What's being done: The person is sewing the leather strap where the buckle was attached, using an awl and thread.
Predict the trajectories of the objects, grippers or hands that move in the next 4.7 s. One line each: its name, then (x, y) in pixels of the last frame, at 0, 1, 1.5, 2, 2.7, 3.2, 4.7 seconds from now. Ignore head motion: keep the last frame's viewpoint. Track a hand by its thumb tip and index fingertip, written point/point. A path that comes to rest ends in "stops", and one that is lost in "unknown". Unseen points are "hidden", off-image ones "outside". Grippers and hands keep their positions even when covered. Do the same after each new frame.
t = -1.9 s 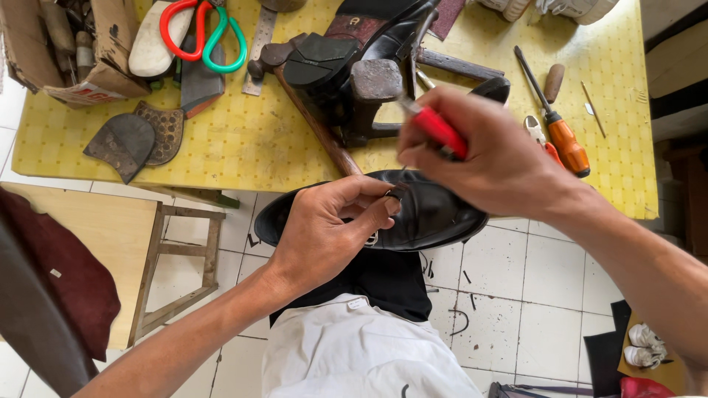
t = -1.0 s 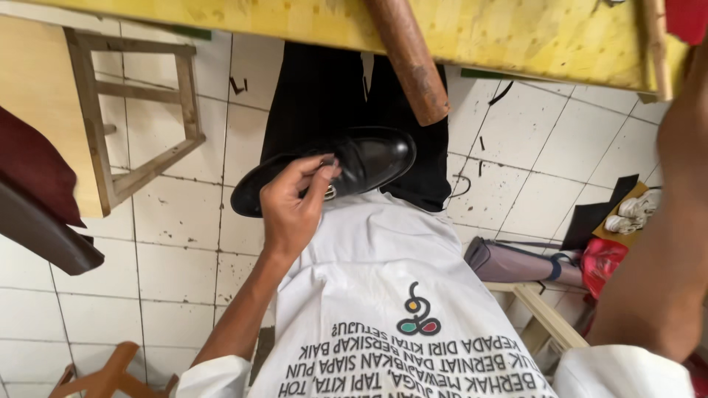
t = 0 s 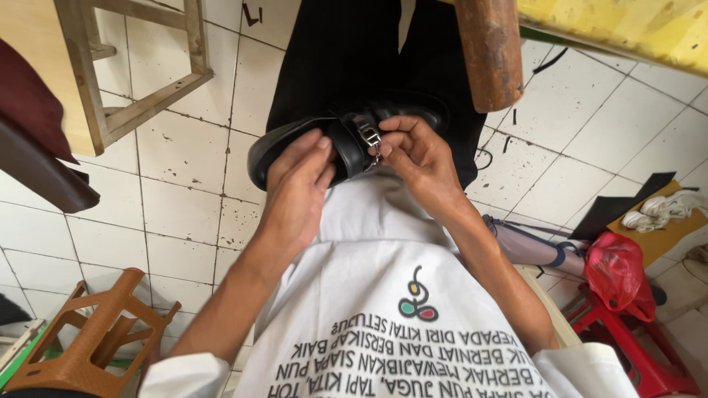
black leather shoe with buckle: (343, 135) (354, 141) (354, 145) (354, 148) (354, 148) (353, 144) (355, 122)
left hand: (333, 142)/(328, 127) (360, 151)/(374, 141) (361, 150)/(370, 150) (361, 155)/(368, 158) (362, 155)/(368, 160) (367, 154)/(367, 151) (380, 149)/(373, 141)
right hand: (379, 147)/(380, 126) (383, 167)/(382, 145) (379, 169)/(382, 150) (373, 172)/(380, 154) (378, 164)/(379, 155) (384, 157)/(387, 152) (500, 282)/(491, 251)

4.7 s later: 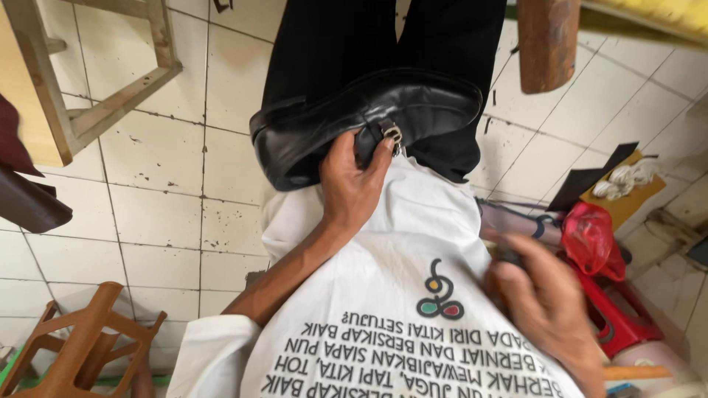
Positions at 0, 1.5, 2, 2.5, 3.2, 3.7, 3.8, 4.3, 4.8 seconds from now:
orange-handled screwdriver: (507, 259) (423, 232) (414, 227) (409, 220) (469, 164) (461, 171) (455, 177) (458, 174) (448, 177)
right hand: (513, 270)/(500, 239) (437, 238)/(422, 197) (425, 231)/(414, 194) (423, 233)/(415, 193) (484, 188)/(473, 159) (485, 196)/(470, 160) (481, 203)/(465, 167) (482, 197)/(462, 165) (467, 205)/(452, 167)

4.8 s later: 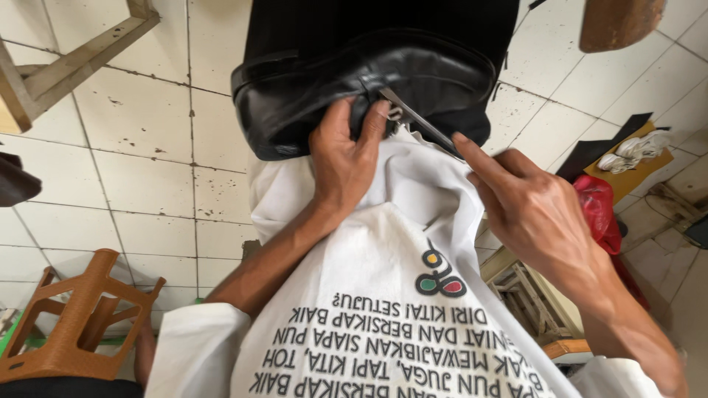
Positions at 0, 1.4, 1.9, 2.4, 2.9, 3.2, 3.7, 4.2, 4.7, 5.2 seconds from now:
black leather shoe with buckle: (360, 88) (353, 87) (361, 99) (361, 98) (365, 105) (363, 99) (364, 99) (361, 99) (360, 95) (359, 77)
orange-handled screwdriver: (456, 148) (453, 173) (473, 180) (460, 182) (473, 178) (458, 192) (444, 201) (437, 195) (480, 159) (423, 112)
left hand: (380, 108)/(374, 100) (381, 111)/(369, 88) (390, 120)/(387, 119) (382, 128)/(380, 128) (387, 134)/(386, 135) (383, 128)/(386, 116) (389, 128)/(386, 122) (382, 128)/(380, 113) (383, 124)/(378, 105) (380, 114)/(380, 63)
right hand: (476, 181)/(461, 137) (462, 191)/(443, 153) (495, 213)/(475, 175) (479, 208)/(457, 167) (487, 209)/(471, 166) (473, 214)/(452, 174) (456, 219)/(435, 180) (448, 215)/(427, 175) (452, 187)/(456, 169) (398, 121)/(400, 104)

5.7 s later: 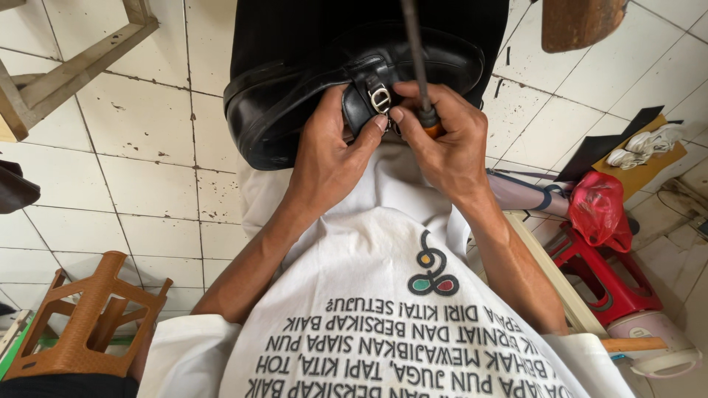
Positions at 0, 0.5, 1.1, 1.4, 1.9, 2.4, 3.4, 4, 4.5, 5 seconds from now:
black leather shoe with buckle: (350, 88) (349, 90) (350, 96) (345, 96) (345, 91) (345, 90) (357, 106) (346, 94) stops
orange-handled screwdriver: (426, 106) (403, 107) (390, 108) (374, 111) (389, 95) (445, 136) (407, 127) (436, 148) (421, 140) (402, 136)
left hand: (383, 112)/(372, 83) (375, 118)/(368, 89) (369, 117)/(367, 100) (362, 117)/(363, 108) (362, 107)/(361, 100) (364, 107)/(351, 75) (377, 130)/(363, 109) (368, 123)/(357, 97) (366, 115)/(350, 88) (363, 101)/(344, 75)
right hand: (397, 108)/(399, 89) (385, 110)/(387, 90) (381, 108)/(377, 86) (374, 113)/(368, 97) (374, 109)/(378, 78) (463, 159)/(446, 125) (435, 168)/(424, 121) (467, 189)/(442, 143) (451, 183)/(423, 134) (413, 175)/(399, 129)

